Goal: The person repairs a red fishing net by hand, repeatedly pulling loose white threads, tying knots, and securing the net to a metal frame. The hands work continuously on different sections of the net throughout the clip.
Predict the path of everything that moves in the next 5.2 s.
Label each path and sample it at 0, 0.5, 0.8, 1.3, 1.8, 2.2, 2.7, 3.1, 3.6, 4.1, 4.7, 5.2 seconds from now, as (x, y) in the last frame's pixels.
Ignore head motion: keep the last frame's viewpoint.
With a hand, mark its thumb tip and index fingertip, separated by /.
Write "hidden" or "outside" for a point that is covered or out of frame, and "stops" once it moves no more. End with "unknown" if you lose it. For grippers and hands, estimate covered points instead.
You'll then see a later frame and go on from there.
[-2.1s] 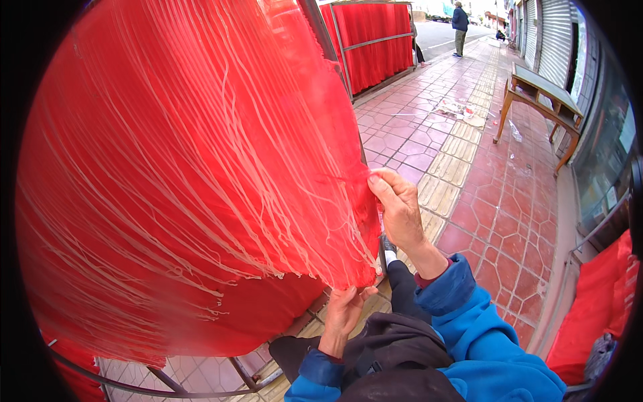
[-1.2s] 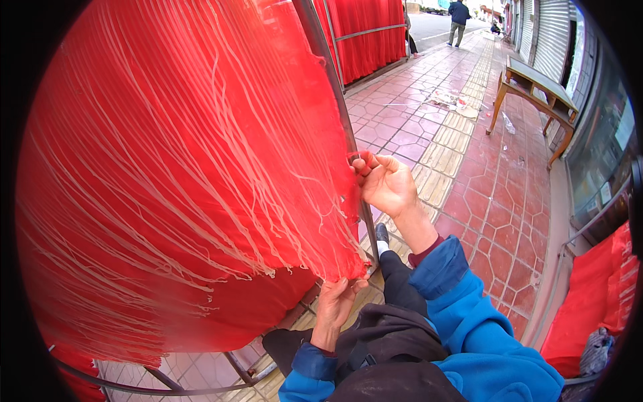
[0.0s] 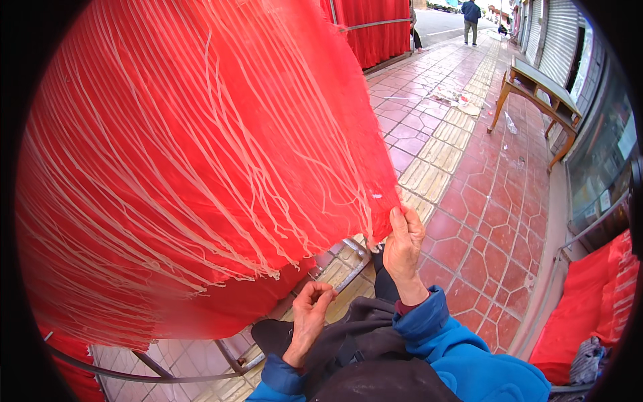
red net with white threads: (216, 151) (203, 152) (198, 144) (191, 149) (187, 159) (195, 150) (195, 150) (198, 156) stops
loose white thread: hidden hidden hidden (298, 198) (283, 207) (286, 196) (271, 191) (264, 195) (264, 194) (281, 184) (288, 193) (290, 199)
left hand: (329, 291)/(329, 288) (340, 225)/(355, 190) (336, 212)/(348, 198) (312, 261)/(304, 258) (285, 271)/(262, 256) (312, 270)/(301, 242) (282, 261)/(278, 254) (259, 253)/(269, 250) (267, 267)/(278, 263) (291, 238)/(303, 235) (299, 240)/(320, 240) (302, 245)/(324, 250)
right hand: (398, 210)/(388, 206) (392, 219)/(382, 217) (391, 219)/(383, 218) (389, 217)/(381, 214) (386, 220)/(377, 219) stops

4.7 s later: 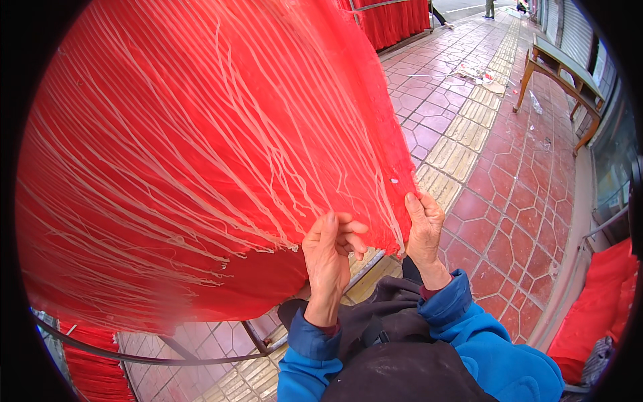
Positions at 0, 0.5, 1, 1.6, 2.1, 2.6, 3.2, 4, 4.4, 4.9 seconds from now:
red net with white threads: (221, 141) (223, 139) (223, 137) (222, 137) (222, 140) (222, 137) (219, 136) (207, 129) (196, 125) (180, 131)
loose white thread: (313, 169) (316, 175) (318, 187) hidden hidden hidden hidden hidden hidden hidden
loose white thread: hidden hidden hidden hidden (342, 180) (342, 180) (342, 180) (346, 186) (333, 180) (262, 212)
left hand: (325, 216)/(347, 216) (329, 221)/(351, 226) (329, 228)/(345, 228) (336, 226)/(325, 218) (333, 208)/(330, 204) (336, 218)/(339, 202) (348, 195)/(340, 193) (342, 209)/(343, 206) (328, 257)/(325, 251) outside/(277, 383)

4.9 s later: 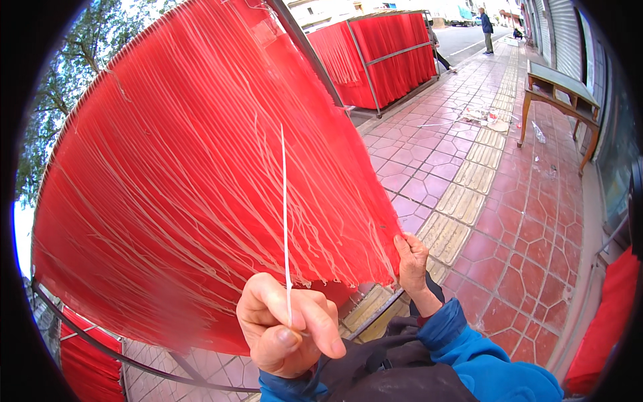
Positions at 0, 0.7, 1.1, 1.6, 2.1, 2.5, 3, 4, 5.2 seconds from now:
red net with white threads: (219, 181) (209, 183) (216, 186) (259, 196) (273, 201) (274, 206) (276, 211) (270, 210) (215, 192)
loose white thread: (285, 221) (242, 253) (330, 218) (363, 229) (368, 234) hidden hidden hidden hidden
loose white thread: hidden hidden hidden hidden hidden hidden (369, 258) (358, 268) (295, 299)
left hand: (284, 334)/(281, 319) outside (357, 285)/(357, 285) (372, 255)/(373, 253) (365, 261)/(366, 251) (370, 277)/(370, 267) (372, 276)/(365, 272) (357, 299)/(354, 298) outside

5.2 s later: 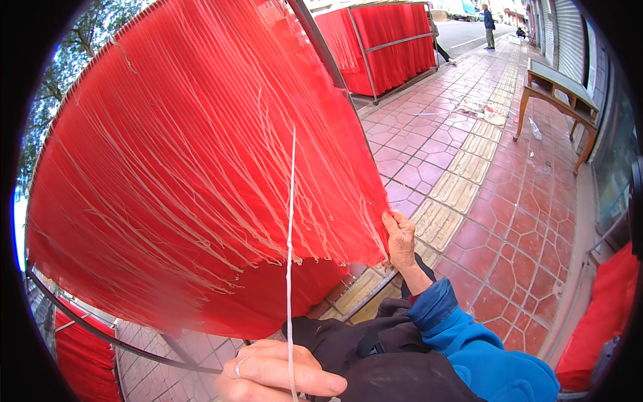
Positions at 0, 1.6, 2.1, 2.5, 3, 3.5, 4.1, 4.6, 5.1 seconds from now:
red net with white threads: (211, 166) (262, 174) (267, 180) (255, 180) (243, 178) (252, 176) (255, 183) (254, 184) (248, 174)
loose white thread: (289, 251) (358, 242) hidden hidden hidden hidden hidden hidden hidden
left hand: outside (369, 269)/(370, 270) (367, 271)/(364, 259) (348, 257)/(349, 246) (341, 257)/(339, 246) (344, 272)/(345, 270) (352, 234)/(345, 232) stops
right hand: (385, 216)/(379, 215) (391, 220)/(386, 218) (394, 219)/(388, 218) (387, 219)/(382, 218) (351, 212)/(348, 206) (366, 206)/(357, 207) (372, 209)/(362, 212) (372, 213)/(362, 215) (371, 214)/(361, 213)

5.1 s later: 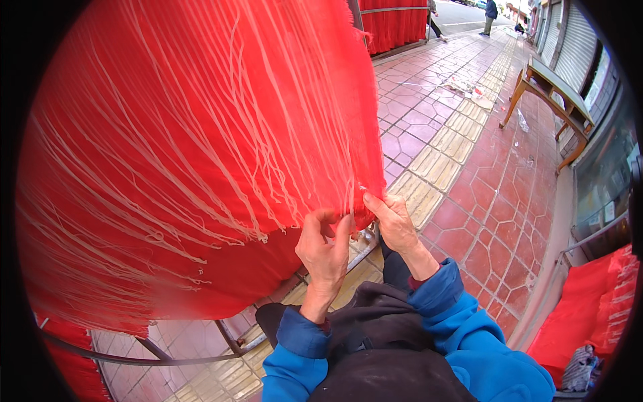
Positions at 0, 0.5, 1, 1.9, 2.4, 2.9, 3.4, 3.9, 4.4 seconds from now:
red net with white threads: (211, 136) (211, 130) (212, 136) (212, 134) (210, 130) (202, 120) (170, 109) (158, 112) (147, 113)
loose white thread: hidden (345, 198) (345, 198) (345, 198) (345, 199) (341, 207) (326, 200) (316, 221) (303, 275)
left hand: (343, 218)/(333, 215) (337, 218)/(331, 215) (339, 218)/(332, 216) (336, 222)/(331, 220) (338, 223)/(334, 224) (336, 231)/(337, 229) (322, 281)/(323, 277) (323, 378)/(322, 363) outside
right hand: (367, 196)/(354, 193) (367, 197)/(353, 195) (367, 198)/(353, 193) (367, 195)/(353, 196) (365, 195)/(351, 196) (365, 189)/(357, 192) (361, 188)/(350, 188) (360, 184)/(355, 191) (359, 181)/(350, 185)

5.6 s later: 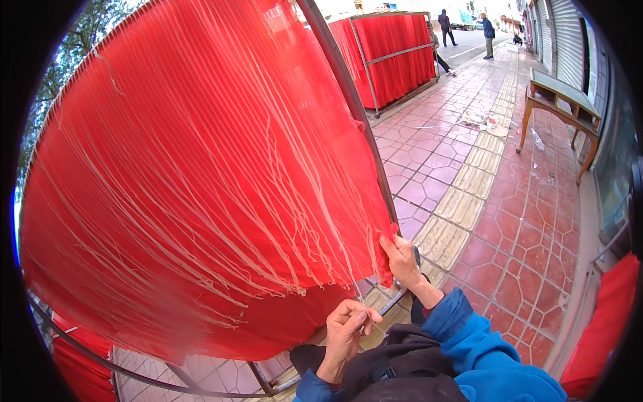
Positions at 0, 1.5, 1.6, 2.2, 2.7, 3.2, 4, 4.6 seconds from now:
red net with white threads: (211, 179) (202, 188) (203, 188) (209, 188) (213, 191) (224, 192) (238, 191) (238, 199)
loose white thread: hidden (265, 140) (265, 140) (285, 152) (276, 173) (287, 196) (297, 225) (311, 243)
left hand: (361, 311)/(363, 312) (299, 166)/(292, 169) (296, 168)/(291, 169) (307, 206)/(295, 189) (306, 232)/(297, 216) (323, 255)/(317, 245) (332, 288)/(321, 270) (346, 301)/(343, 297)

